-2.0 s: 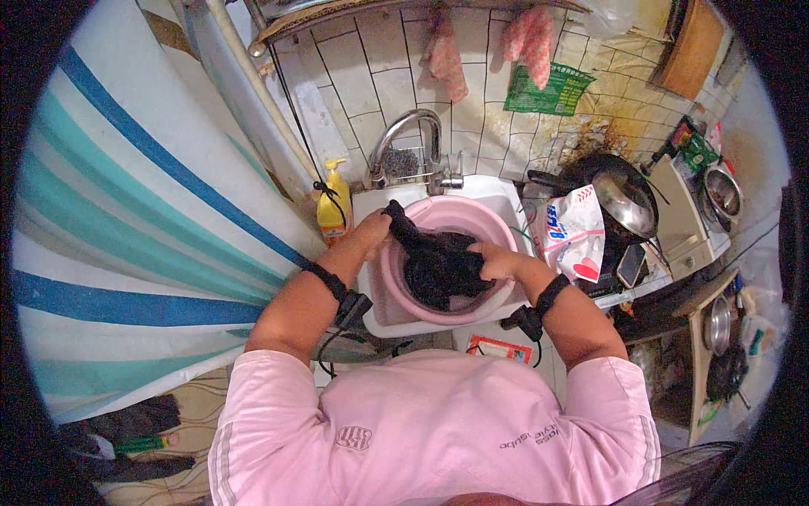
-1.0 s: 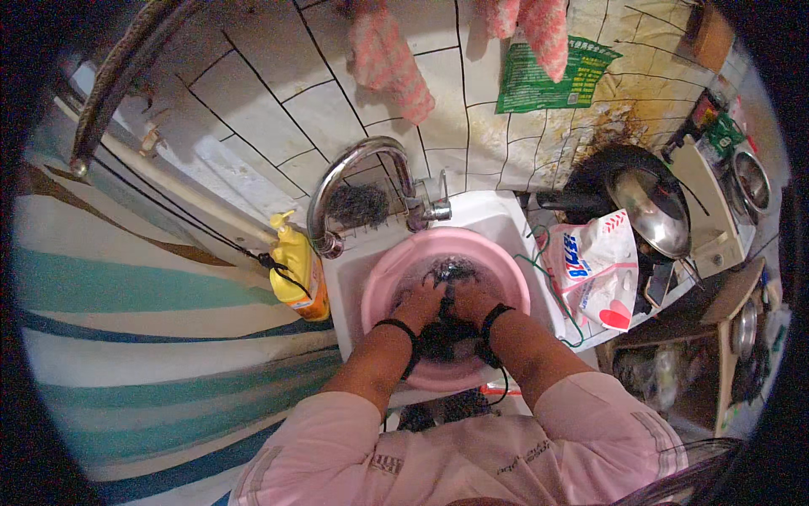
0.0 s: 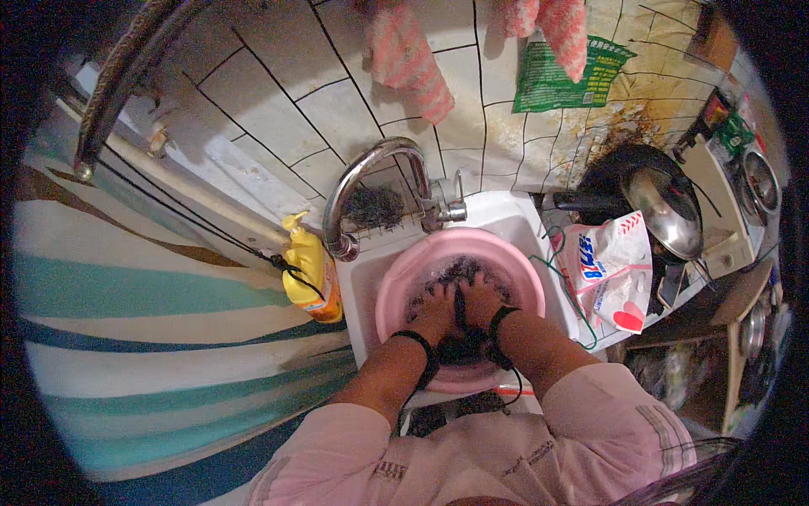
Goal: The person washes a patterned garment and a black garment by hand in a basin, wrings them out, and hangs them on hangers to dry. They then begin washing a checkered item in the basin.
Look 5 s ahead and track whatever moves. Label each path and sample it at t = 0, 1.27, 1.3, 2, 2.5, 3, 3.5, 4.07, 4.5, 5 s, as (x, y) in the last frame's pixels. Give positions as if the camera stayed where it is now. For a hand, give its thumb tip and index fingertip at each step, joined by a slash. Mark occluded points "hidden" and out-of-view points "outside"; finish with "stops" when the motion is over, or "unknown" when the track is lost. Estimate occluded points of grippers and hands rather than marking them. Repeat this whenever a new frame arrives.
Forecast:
black trousers: (460, 319) (460, 317) (460, 316) (466, 339) (430, 293) (468, 312) (480, 327) (465, 307) stops
left hand: (455, 332)/(450, 285) (455, 315)/(451, 273) (457, 316)/(452, 273) (461, 305)/(456, 263) (386, 273)/(368, 241) (435, 299)/(422, 269) (470, 326)/(459, 269) (463, 325)/(445, 289) (463, 306)/(454, 287) (462, 277)/(452, 259)
right hand: (467, 303)/(466, 279) (467, 291)/(463, 267) (470, 292)/(467, 270) (439, 278)/(437, 259) (458, 336)/(450, 283) (509, 285)/(513, 262) (468, 317)/(469, 277) (459, 326)/(464, 283) (464, 308)/(463, 269) (482, 313)/(482, 273)

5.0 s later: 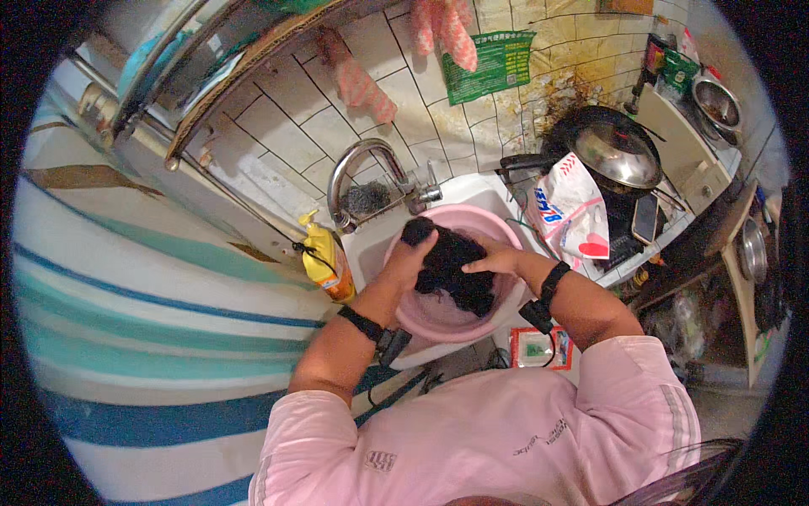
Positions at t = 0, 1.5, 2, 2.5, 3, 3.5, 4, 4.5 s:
black trousers: (451, 266) (422, 228) (443, 219) (452, 228) (427, 223) (413, 253) (433, 253) (428, 247)
left hand: (435, 238)/(429, 230) (381, 242)/(419, 219) (369, 191)/(397, 181) (401, 200)/(418, 196) (388, 198)/(411, 191) (422, 195)/(433, 207) (462, 219)/(448, 219) (412, 196)/(414, 202)
right hand: (462, 269)/(460, 241) (440, 201)/(428, 201) (499, 225)/(477, 218) (489, 202)/(460, 213) (452, 222)/(447, 190) (452, 295)/(436, 283) (441, 322)/(429, 322) (474, 287)/(461, 275)

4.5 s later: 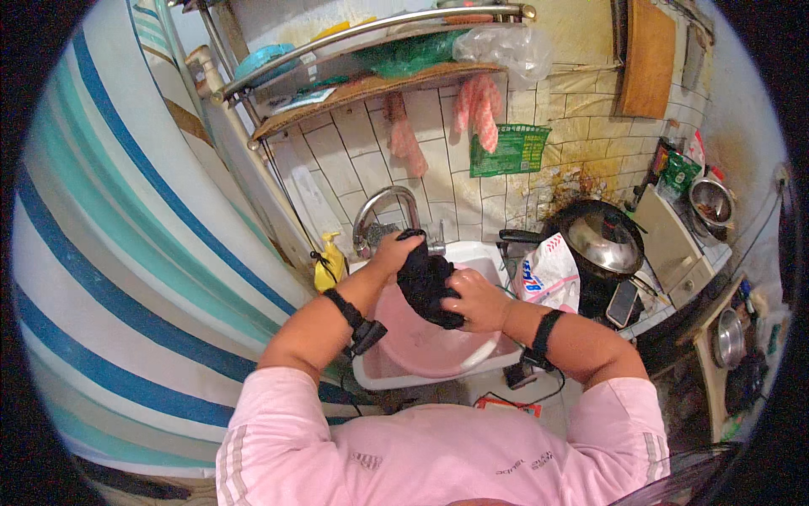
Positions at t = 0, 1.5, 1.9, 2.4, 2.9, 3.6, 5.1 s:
black trousers: (427, 282) (440, 270) (441, 272) (452, 272) (426, 264) (416, 272) (362, 347)
left hand: (426, 240)/(426, 246) (408, 263)/(412, 247) (407, 248)/(405, 243) (431, 268)/(426, 256) (399, 241)/(426, 238) (436, 263)/(447, 271) (335, 322)/(338, 323)
right hand: (455, 324)/(447, 310) (467, 254)/(453, 251) (472, 251)/(447, 259) (478, 241)/(451, 252) (444, 256)/(455, 249) (425, 318)/(426, 311) (530, 357)/(538, 353)

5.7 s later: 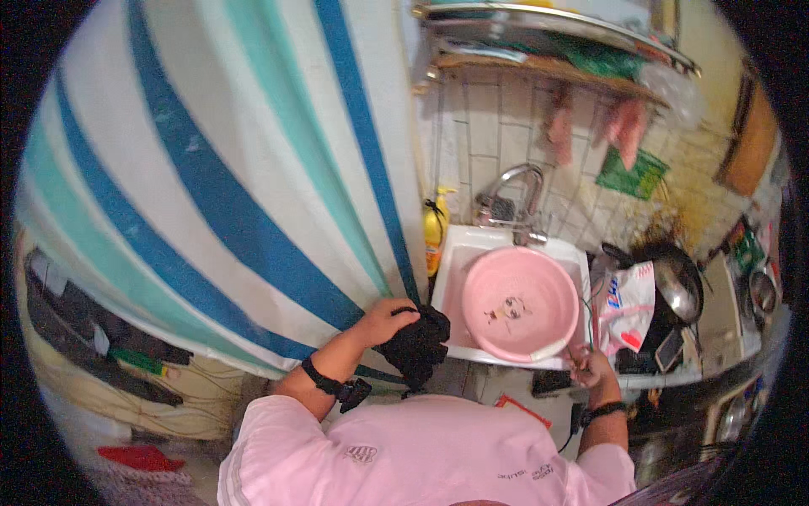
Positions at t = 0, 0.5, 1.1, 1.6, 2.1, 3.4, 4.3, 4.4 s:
black trousers: (417, 344) (384, 352) (366, 370) (353, 383) (340, 399) outside (179, 462) (177, 459)
green wire hanger: (587, 323) (601, 307) (597, 206) (191, 59) outside (172, 490) (147, 443) (142, 442)
left hand: (412, 317)/(410, 315) (388, 324)/(388, 320) (375, 354)/(378, 346) (359, 370)/(362, 363) (334, 379)/(334, 371) outside (147, 476)/(154, 471) (147, 473)/(154, 468)
right hand: (580, 352)/(575, 348) (600, 368)/(599, 363) (605, 399)/(599, 405) (345, 308)/(336, 312) (430, 80)/(432, 66) (220, 488)/(187, 471) (168, 452)/(179, 462) (167, 450)/(178, 461)

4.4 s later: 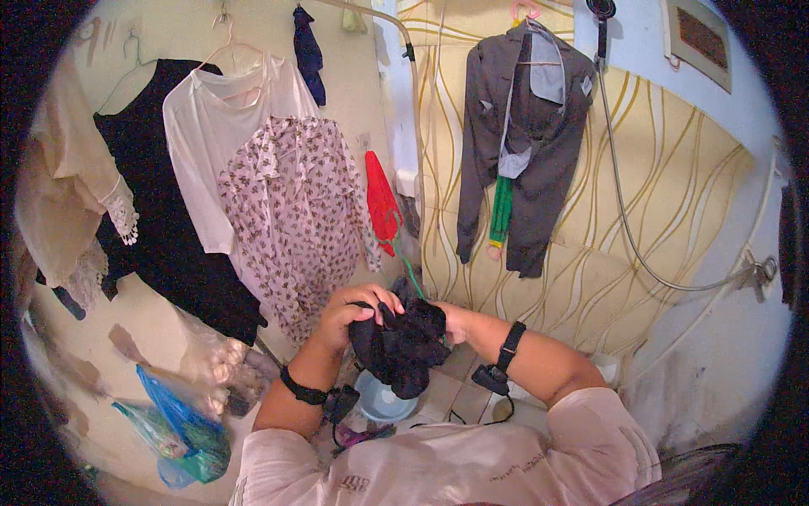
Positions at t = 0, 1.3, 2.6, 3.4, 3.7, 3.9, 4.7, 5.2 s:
black trousers: (399, 342) (457, 290) (427, 281) (462, 308) (468, 312) (463, 318) (488, 313) (461, 304)
green wire hanger: (408, 268) (478, 110) (390, 94) (500, 141) (502, 173) (505, 140) (489, 195) (474, 246)
left hand: (366, 315)/(378, 323) (402, 341)/(401, 336) (395, 285)/(386, 267) (378, 239)/(385, 241) (396, 239)/(402, 233) (401, 263)/(402, 257) (459, 257)/(466, 256) (469, 233)/(472, 216)
right hand: (408, 310)/(396, 318) (476, 171)/(469, 166) (425, 167)/(441, 166) (549, 211)/(543, 203) (574, 249)/(585, 236) (560, 227)/(548, 217) (522, 257)/(522, 247) (482, 307)/(482, 293)

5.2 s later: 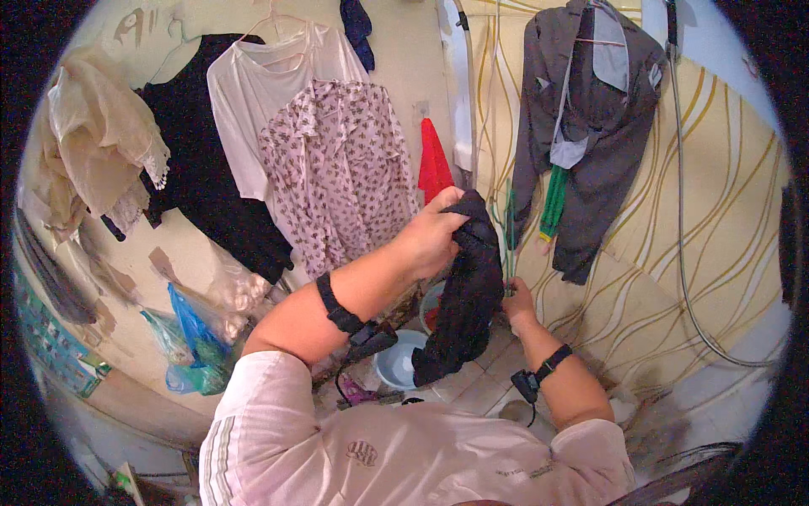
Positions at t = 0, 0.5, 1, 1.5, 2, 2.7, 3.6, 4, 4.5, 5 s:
black trousers: (468, 291) (443, 302) (449, 326) (461, 331) (449, 303) (433, 299) (541, 160) (571, 118) (585, 115) (573, 135)
green wire hanger: (509, 234) (547, 206) (488, 283) (492, 274) (479, 232) (444, 245) (565, 55) (581, 28) (588, 13) (575, 43)
left hand: (472, 218)/(480, 200) (365, 208)/(368, 205) (374, 232)/(375, 217) (431, 264)/(419, 241) (388, 240)/(382, 224) (382, 253)/(380, 239) (351, 215)/(350, 202) (356, 213)/(355, 203) (368, 223)/(369, 211) (358, 233)/(360, 224)
right hand: (502, 301)/(506, 286) (537, 301)/(530, 258) (564, 325)/(538, 312) (565, 317)/(533, 293) (565, 253)/(564, 244) (496, 281)/(495, 232) (604, 75)/(630, 82) (613, 39)/(636, 47) (612, 17)/(633, 23) (606, 51)/(618, 48)

